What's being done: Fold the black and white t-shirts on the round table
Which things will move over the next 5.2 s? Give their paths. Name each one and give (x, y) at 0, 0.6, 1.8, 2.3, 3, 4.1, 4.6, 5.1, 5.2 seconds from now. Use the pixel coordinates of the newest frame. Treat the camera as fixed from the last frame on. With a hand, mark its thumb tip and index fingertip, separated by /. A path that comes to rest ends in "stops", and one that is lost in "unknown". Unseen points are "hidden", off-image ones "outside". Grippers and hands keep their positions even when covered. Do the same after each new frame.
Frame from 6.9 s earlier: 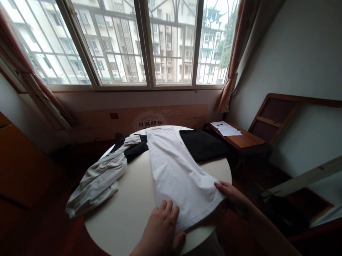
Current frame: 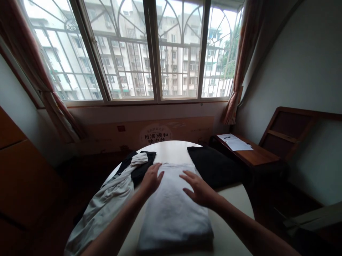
white t-shirt: (174, 206) (174, 206) (171, 202) (178, 209) (228, 150) (219, 164) (216, 165) stops
left hand: (163, 172)/(162, 165) (152, 241)/(155, 215) (143, 233)/(152, 229) (138, 238)/(147, 229) (208, 117)/(202, 123) (212, 187)/(217, 181) (199, 158)/(199, 157) (197, 149)/(195, 149) (198, 145)/(196, 145)
right hand: (184, 190)/(179, 176) (209, 247)/(193, 222) (211, 231)/(194, 218) (221, 220)/(212, 219) (256, 114)/(252, 115) (244, 168)/(239, 166) (230, 162)/(230, 155) (231, 169)/(228, 163) (231, 169)/(228, 163)

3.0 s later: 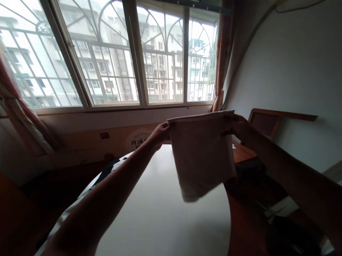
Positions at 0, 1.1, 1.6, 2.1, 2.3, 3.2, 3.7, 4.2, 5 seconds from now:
white t-shirt: (202, 151) (201, 165) (199, 167) (198, 166) (198, 165) (196, 165) (197, 164) (199, 165) (199, 170)
left hand: (179, 121)/(177, 127) (194, 188)/(199, 182) (183, 161)/(183, 160) (182, 152)/(180, 152) (182, 149)/(181, 148) (179, 149)/(177, 148) (203, 189)/(203, 174) (196, 188)/(199, 184) (184, 215)/(182, 217)
right hand: (222, 117)/(221, 117) (224, 167)/(220, 165) (212, 162)/(213, 156) (213, 169)/(211, 163) (213, 169)/(211, 163) (211, 171)/(207, 166) (213, 162)/(212, 163) (214, 165)/(219, 159) (190, 168)/(187, 159)

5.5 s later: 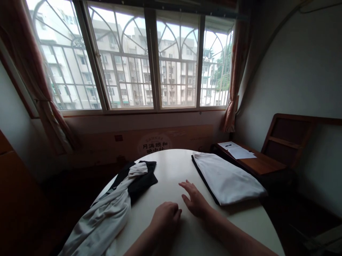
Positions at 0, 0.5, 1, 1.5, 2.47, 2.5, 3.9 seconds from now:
left hand: (179, 210)/(177, 218) (170, 206)/(174, 203) (171, 206)/(174, 205) (171, 205)/(173, 205) (172, 207)/(175, 207) (172, 207)/(175, 207) (174, 208)/(179, 210)
right hand: (184, 198)/(178, 185) (185, 205)/(178, 191) (183, 204)/(176, 197) (182, 204)/(175, 198) (183, 200)/(177, 196) (184, 200)/(177, 195) (182, 200)/(178, 201)

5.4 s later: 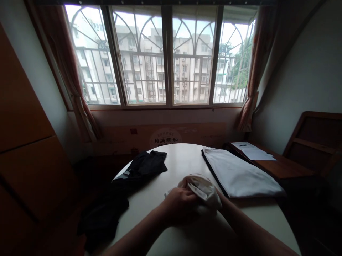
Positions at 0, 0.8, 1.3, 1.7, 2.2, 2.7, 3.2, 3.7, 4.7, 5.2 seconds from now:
off-white cream t-shirt: (199, 192) (184, 205) (184, 189) (186, 199) (193, 195) (194, 194) (175, 196) (187, 201) (172, 194) (175, 192)
left hand: (199, 212)/(200, 205) (181, 188)/(183, 184) (144, 160)/(142, 161) (157, 170)/(171, 180) (192, 213)/(188, 206) (185, 194)/(184, 195) (153, 165)/(153, 165) (185, 199)/(194, 186) unknown

